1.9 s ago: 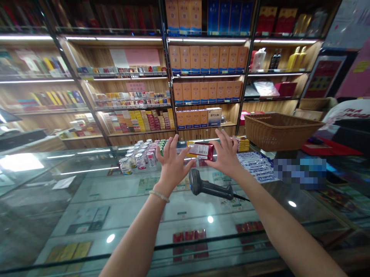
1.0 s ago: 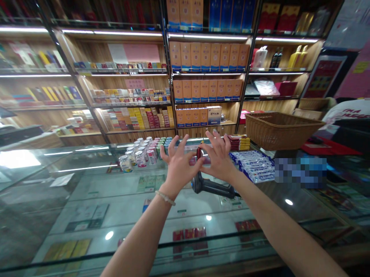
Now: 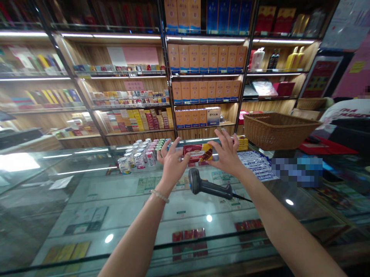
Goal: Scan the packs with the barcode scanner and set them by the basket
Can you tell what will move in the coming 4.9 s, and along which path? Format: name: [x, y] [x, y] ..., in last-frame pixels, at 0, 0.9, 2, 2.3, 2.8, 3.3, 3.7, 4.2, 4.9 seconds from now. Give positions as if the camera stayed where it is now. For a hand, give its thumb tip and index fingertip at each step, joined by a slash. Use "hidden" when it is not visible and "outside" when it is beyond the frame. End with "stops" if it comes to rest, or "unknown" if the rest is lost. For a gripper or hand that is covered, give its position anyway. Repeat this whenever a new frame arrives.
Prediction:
red and yellow pack: [198, 154] [199, 152] [233, 130] [237, 130] [236, 130] [234, 134] [234, 134] [236, 137] [236, 137]
left hand: [187, 152]/[189, 154] [189, 161]/[186, 144] [226, 137]/[221, 127] [233, 135]/[225, 128] [234, 134]/[226, 130] [232, 138]/[225, 134] [232, 138]/[224, 133] [233, 138]/[224, 127] [216, 134]/[208, 120]
right hand: [207, 159]/[209, 145] [208, 157]/[210, 144] [241, 137]/[239, 126] [245, 135]/[242, 127] [243, 135]/[240, 129] [242, 140]/[238, 134] [243, 140]/[238, 133] [241, 141]/[234, 128] [224, 133]/[221, 119]

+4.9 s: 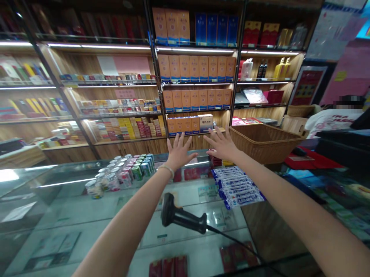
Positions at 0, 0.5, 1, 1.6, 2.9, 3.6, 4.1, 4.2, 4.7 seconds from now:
green and blue gum pack: [151, 164] [151, 164] [151, 164] [151, 164] [151, 164] [151, 164] [153, 170] [154, 171] [163, 177]
left hand: [198, 153]/[191, 138] [163, 165]/[159, 150] [150, 187]/[149, 172] [147, 192]/[146, 177] [138, 192]/[131, 175] [139, 192]/[131, 175] [141, 192]/[133, 175] [142, 192]/[134, 176] [149, 192]/[144, 183]
right hand: [207, 152]/[205, 137] [181, 161]/[183, 144] [174, 180]/[178, 164] [177, 186]/[179, 173] [146, 179]/[145, 165] [144, 175]/[147, 170] [147, 170]/[151, 168] [147, 170]/[152, 168] [157, 176]/[163, 174]

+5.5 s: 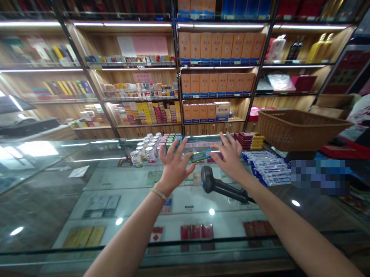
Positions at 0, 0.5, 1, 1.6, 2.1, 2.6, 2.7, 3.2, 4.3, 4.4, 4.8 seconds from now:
black barcode scanner: [221, 186] [221, 186] [221, 186] [221, 186] [215, 184] [218, 171] [217, 164] [208, 178] [210, 175] [210, 177] [210, 178]
green and blue gum pack: [201, 156] [201, 159] [203, 159] [195, 157] [194, 156] [190, 154] [188, 153] [184, 151] [186, 153] stops
left hand: [194, 161]/[191, 156] [196, 164]/[194, 160] [197, 165]/[194, 158] [188, 162]/[187, 157] [187, 161]/[186, 157] [184, 159]/[182, 155] [182, 158]/[181, 155] stops
right hand: [212, 152]/[211, 149] [211, 158]/[210, 155] [210, 159]/[210, 154] [203, 187]/[208, 155] [208, 193]/[214, 177] [216, 179]/[212, 167] [214, 174]/[211, 162] [204, 191]/[200, 175] [212, 183]/[210, 174] [212, 184]/[210, 174] [210, 186]/[207, 174]

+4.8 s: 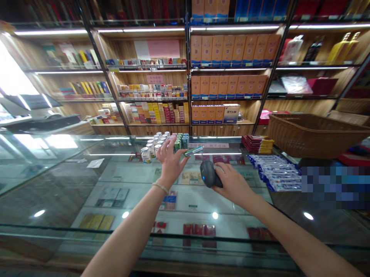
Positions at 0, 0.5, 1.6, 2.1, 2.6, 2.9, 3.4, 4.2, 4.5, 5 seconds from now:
black barcode scanner: [215, 178] [214, 183] [220, 188] stops
green and blue gum pack: [194, 151] [194, 152] [197, 154] [199, 154] [201, 156] [201, 154] [204, 154] [238, 140] [242, 141] [241, 144]
left hand: [187, 156]/[186, 152] [187, 156]/[186, 153] [192, 157]/[191, 153] [199, 162]/[195, 151] [199, 162]/[197, 159] [199, 161]/[196, 159] [204, 160]/[200, 160] [238, 147]/[232, 148] [242, 149]/[236, 147] [240, 149]/[236, 148]
right hand: [214, 185]/[213, 174] [210, 191]/[212, 179] [204, 148]/[205, 152] [205, 148]/[207, 148] [203, 154]/[202, 149] [202, 151]/[203, 146] [207, 149]/[209, 147] [241, 136]/[241, 136] [245, 138]/[245, 137] [243, 141]/[243, 139]

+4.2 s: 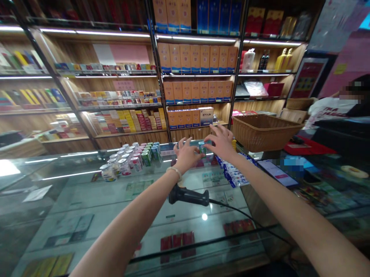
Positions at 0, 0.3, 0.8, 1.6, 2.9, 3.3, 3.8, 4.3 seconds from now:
green and blue gum pack: [202, 148] [207, 148] [208, 150] [208, 143] stops
left hand: [204, 154]/[199, 155] [209, 154]/[205, 153] [210, 154]/[207, 153] [208, 148]/[206, 148] [207, 148]/[202, 144] [205, 150]/[198, 136] [200, 145]/[194, 132] [176, 151]/[173, 137]
right hand: [204, 143]/[205, 143] [210, 144]/[211, 143] [211, 146]/[211, 144] [213, 142]/[210, 139] [211, 143]/[209, 136] [208, 144]/[208, 134] [204, 142]/[204, 132] [194, 148]/[194, 138]

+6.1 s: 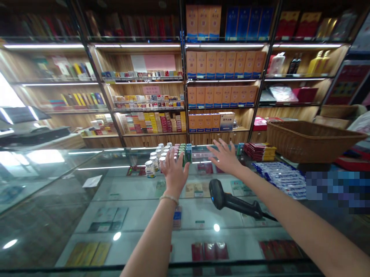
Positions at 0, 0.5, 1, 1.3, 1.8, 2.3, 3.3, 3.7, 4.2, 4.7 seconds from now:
green and blue gum pack: [189, 153] [189, 153] [189, 153] [189, 153] [190, 153] [199, 154] [214, 161] [216, 165] [215, 165] [211, 163]
left hand: [187, 163]/[182, 153] [187, 164]/[183, 155] [186, 165]/[182, 155] [186, 165]/[182, 155] [188, 166]/[183, 156] [198, 167]/[191, 159] [208, 169]/[206, 165] [210, 170]/[209, 166] [210, 170]/[208, 166] [205, 168]/[203, 165]
right hand: [210, 157]/[208, 147] [196, 155]/[193, 147] [191, 156]/[188, 148] [191, 155]/[189, 152] [191, 155]/[193, 153] [201, 149]/[205, 148] [223, 161]/[226, 158] [226, 166]/[226, 163] [225, 166]/[223, 161] [217, 206]/[222, 173]

